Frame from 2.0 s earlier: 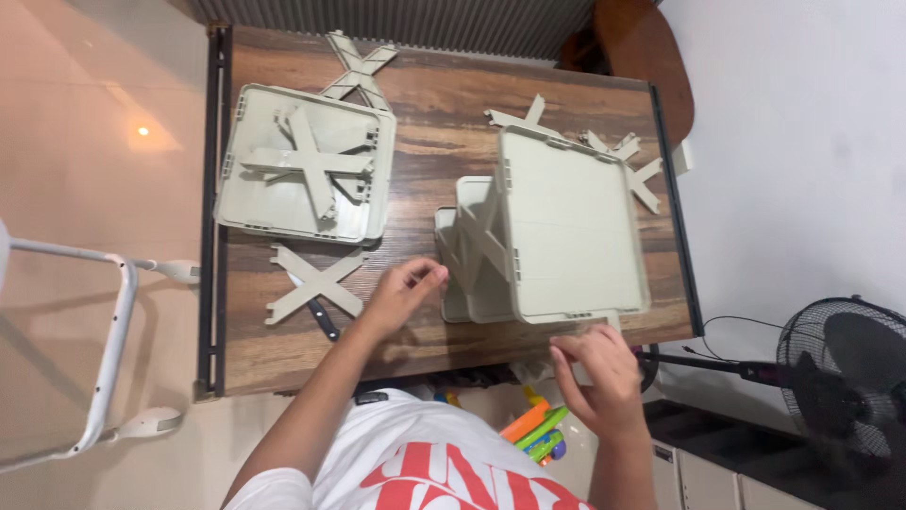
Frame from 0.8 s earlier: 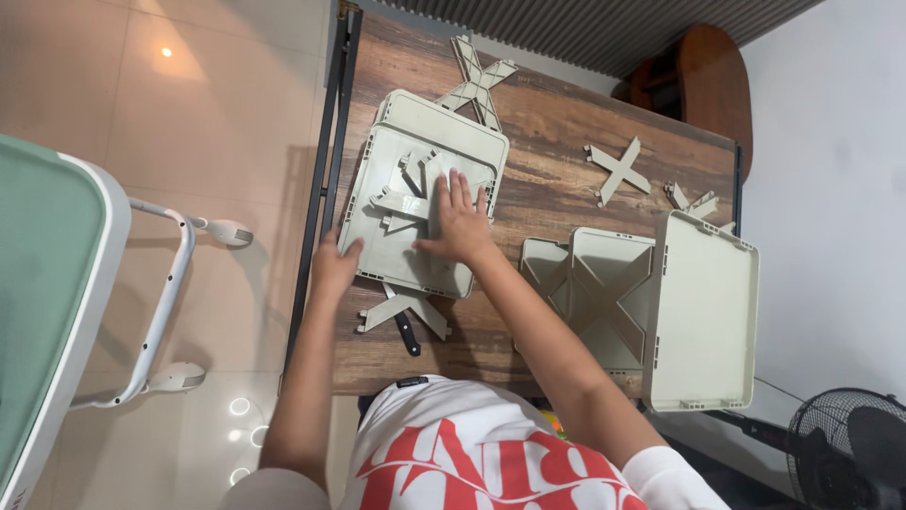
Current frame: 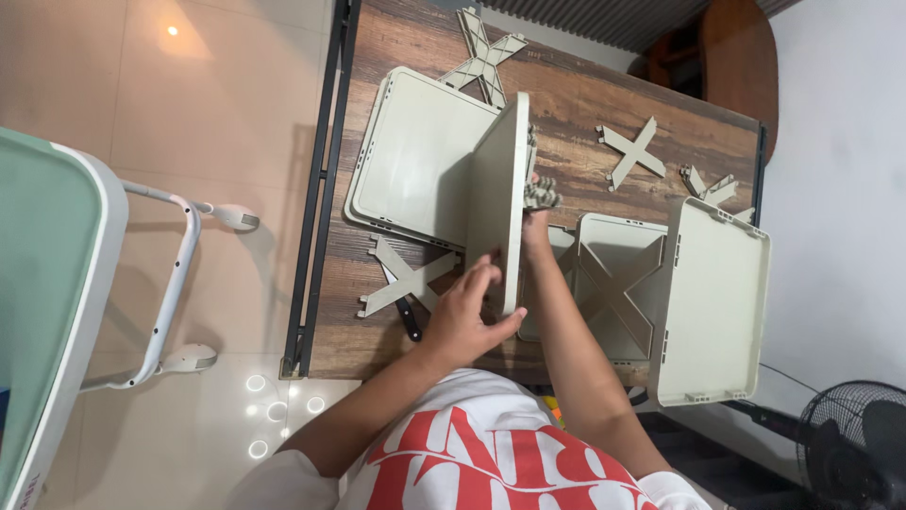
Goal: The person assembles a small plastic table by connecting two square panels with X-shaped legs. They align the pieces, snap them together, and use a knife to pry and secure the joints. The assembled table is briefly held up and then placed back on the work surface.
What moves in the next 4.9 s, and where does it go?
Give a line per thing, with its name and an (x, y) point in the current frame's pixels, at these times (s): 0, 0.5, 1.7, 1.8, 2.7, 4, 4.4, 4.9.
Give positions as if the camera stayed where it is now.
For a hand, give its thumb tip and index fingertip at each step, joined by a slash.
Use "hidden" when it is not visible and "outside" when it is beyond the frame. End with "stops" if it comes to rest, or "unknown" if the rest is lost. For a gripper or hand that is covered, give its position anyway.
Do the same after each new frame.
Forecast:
square beige plastic panel: (498, 203) (480, 220) (430, 151) (427, 155) (434, 160) stops
bunch of beige X-shaped legs: (538, 191) (586, 199) (500, 307) (495, 310) (544, 350) stops
square beige plastic panel: (713, 303) (713, 303) (713, 303) (713, 303) (698, 306) (793, 325) (765, 337) (627, 268)
beige plastic table assembly with X-shaped legs: (606, 290) (606, 290) (606, 290) (606, 290) (598, 297) (643, 300) (647, 301) (655, 347)
left hand: (520, 314)/(492, 270) (508, 317)/(502, 317) (369, 184)/(336, 162) (352, 182)/(332, 171) (589, 333)/(587, 244) (581, 287)/(573, 234) (588, 315)/(557, 246) (625, 222)/(637, 229)
right hand: (516, 183)/(511, 175) (543, 209)/(527, 199) (489, 313)/(528, 282) (486, 312)/(529, 279) (657, 404)/(698, 357) (881, 370)/outside (893, 427)/(897, 419) (731, 336)/(711, 313)

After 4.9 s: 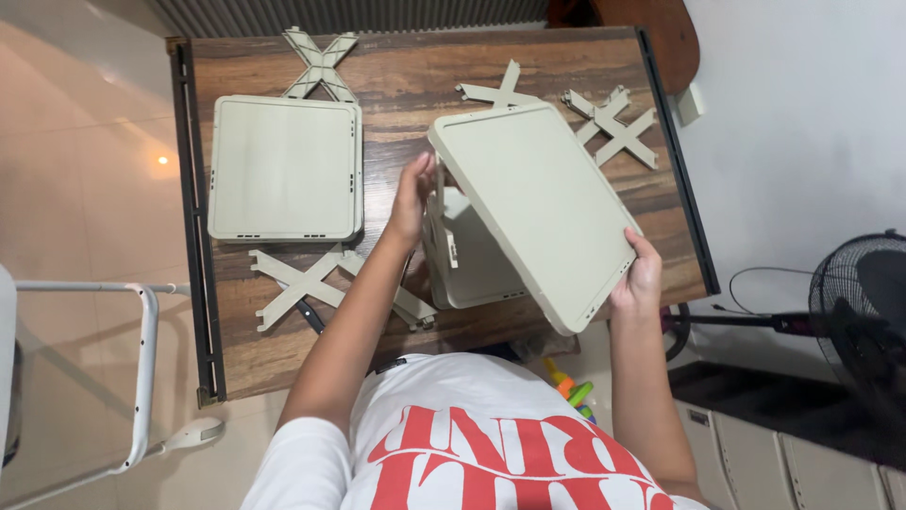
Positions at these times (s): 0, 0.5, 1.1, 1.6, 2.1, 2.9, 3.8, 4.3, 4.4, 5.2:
square beige plastic panel: (541, 210) (589, 169) (583, 154) (638, 161) (655, 166) (708, 116) (567, 141) (657, 146) (665, 151) (665, 184)
beige plastic table assembly with X-shaped legs: (474, 252) (496, 229) (464, 261) (464, 261) (464, 261) (464, 261) (464, 261) (510, 224) (510, 223) (517, 214)
left hand: (421, 155)/(461, 160) (435, 161)/(451, 178) (546, 130)/(545, 106) (595, 111)/(592, 90) (438, 112)/(413, 76) (524, 221)/(527, 209) (511, 217)/(541, 198) (464, 273)/(436, 168) (466, 271)/(446, 184) (464, 261)/(456, 199)
right hand: (631, 229)/(609, 215) (627, 245)/(617, 228) (630, 233)/(607, 213) (656, 223)/(692, 207) (698, 202)/(713, 190) (774, 195)/(795, 164) (622, 202)/(611, 168) (719, 206)/(710, 199) (727, 209)/(719, 201) (743, 214)/(732, 227)

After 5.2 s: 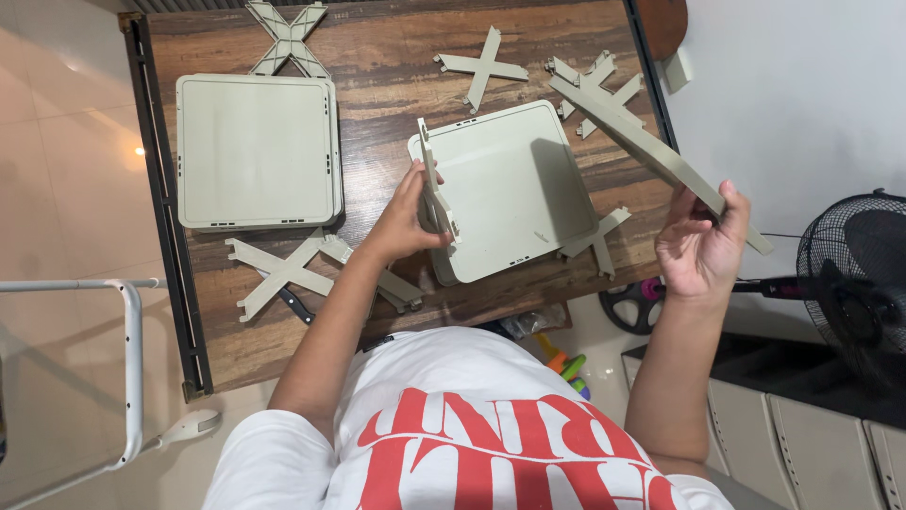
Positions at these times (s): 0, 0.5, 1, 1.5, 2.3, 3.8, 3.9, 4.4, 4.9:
square beige plastic panel: (654, 156) (647, 139) (594, 150) (502, 152) (484, 134) (567, 142) (589, 141) (693, 230) (611, 248)
beige plastic table assembly with X-shaped legs: (501, 193) (502, 192) (494, 191) (471, 204) (417, 219) (449, 207) (457, 201) (499, 191) (499, 183)
left hand: (450, 243)/(439, 179) (443, 241)/(439, 167) (449, 211)/(408, 110) (411, 121)/(437, 111) (456, 99)/(479, 85) (460, 89)/(473, 99) (449, 87)/(464, 98) (411, 188)/(424, 150) (423, 233)/(416, 181)
right hand: (732, 183)/(720, 197) (711, 198)/(708, 202) (651, 206)/(625, 187) (630, 187)/(581, 167) (621, 158)/(567, 164) (684, 196)/(626, 162) (694, 207)/(653, 176) (701, 272)/(696, 251) (605, 277)/(595, 275)

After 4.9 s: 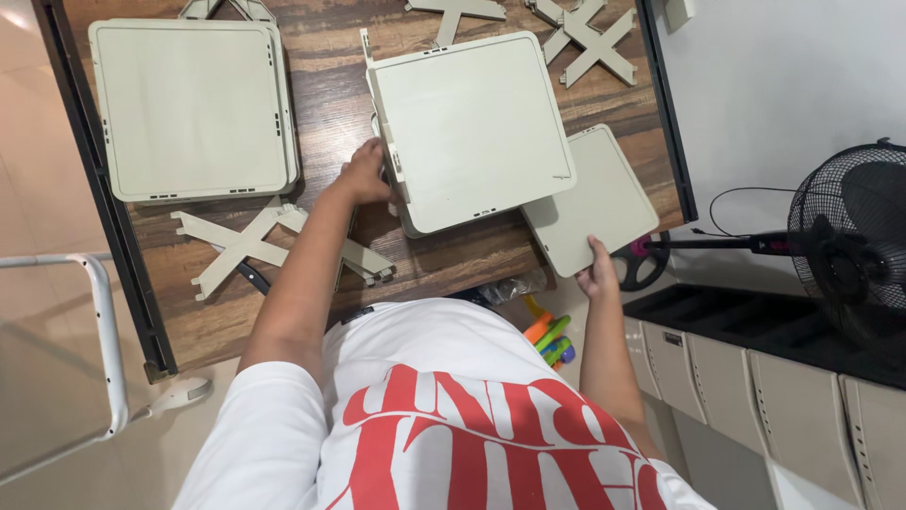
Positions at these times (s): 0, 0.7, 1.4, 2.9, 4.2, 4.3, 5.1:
square beige plastic panel: (595, 201) (611, 218) stops
beige plastic table assembly with X-shaped legs: (471, 135) (469, 134) (436, 182) (492, 107) (467, 66) (469, 78) (474, 82)
left hand: (395, 195)/(384, 138) (449, 140)/(425, 106) (446, 57)/(422, 57) outside (287, 137)/(315, 89) (313, 175)/(304, 100) (331, 206)/(282, 89)
right hand: (591, 233)/(581, 231) (527, 223)/(567, 167) (483, 247)/(506, 194) (581, 143)/(581, 108) (601, 126)/(582, 92) (604, 134)/(580, 97) (593, 142)/(580, 119)

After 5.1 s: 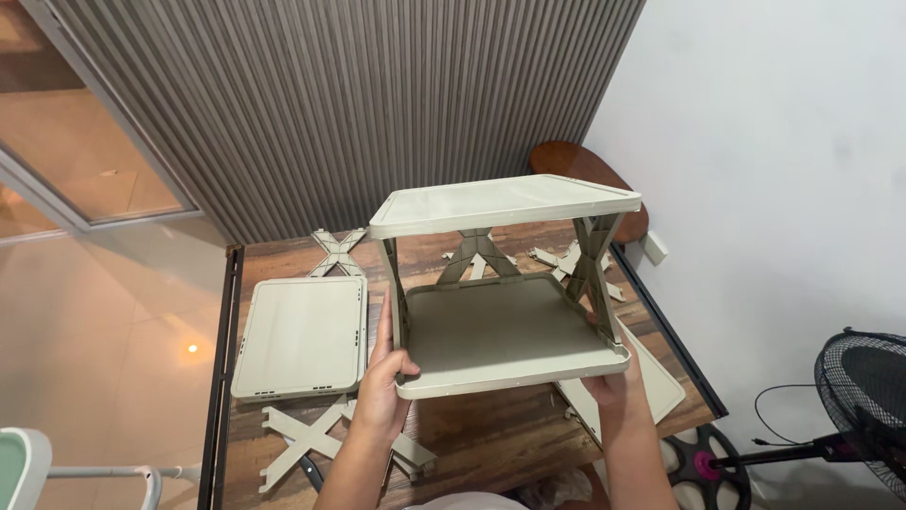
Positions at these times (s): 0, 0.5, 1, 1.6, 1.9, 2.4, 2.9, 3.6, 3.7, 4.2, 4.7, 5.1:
beige plastic table assembly with X-shaped legs: (504, 286) (508, 272) (503, 260) (516, 269) (523, 268) (541, 267) (543, 263) (524, 264) (524, 267) (581, 290) (690, 432) (733, 488)
left hand: (409, 362)/(389, 293) (408, 355)/(387, 287) (405, 342)/(387, 277) (406, 347)/(395, 273) (407, 339)/(404, 273) (421, 349)/(437, 305) (437, 371)/(462, 335) (489, 383)/(503, 354) (495, 384)/(508, 356) (558, 400)/(505, 304) (520, 355)/(549, 389) (532, 375)/(557, 399)
right hand: (600, 324)/(588, 309) (610, 314)/(592, 310) (594, 298)/(578, 293) (590, 320)/(584, 306) (592, 319)/(582, 287) (612, 310)/(601, 287) (637, 296)/(634, 267) (517, 348)/(508, 321) (524, 348)/(517, 314) (647, 298)/(617, 275) outside/(793, 481) outside

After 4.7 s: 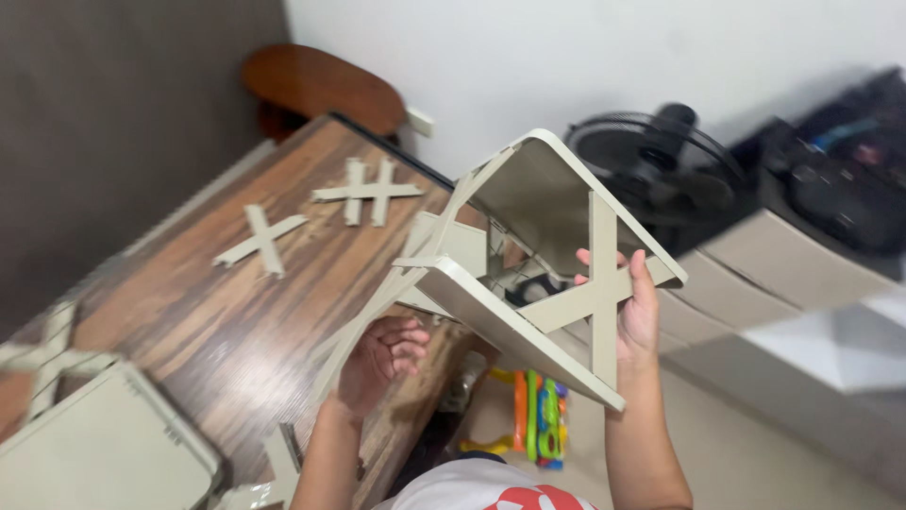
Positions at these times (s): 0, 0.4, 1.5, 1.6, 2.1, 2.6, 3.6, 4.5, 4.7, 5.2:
beige plastic table assembly with X-shaped legs: (531, 266) (575, 284) (596, 279) (598, 275) (478, 262) (403, 315) (379, 327) (374, 326) (379, 323) (393, 317)
left hand: (367, 317)/(413, 321) (393, 315)/(426, 318) (474, 314)/(495, 314) (471, 312)/(490, 316) (402, 280)/(414, 279) (301, 296)/(313, 291) (336, 298)/(270, 304) (332, 298)/(277, 312) (336, 296)/(278, 309) (310, 302)/(286, 301)
right hand: (644, 256)/(605, 253) (718, 337)/(666, 335) (682, 313)/(671, 327) (681, 305)/(671, 322) (555, 255)/(528, 260) (473, 281)/(457, 290) (299, 266)/(269, 227) (321, 261)/(315, 228) (322, 263)/(323, 238) (476, 206)/(483, 169)

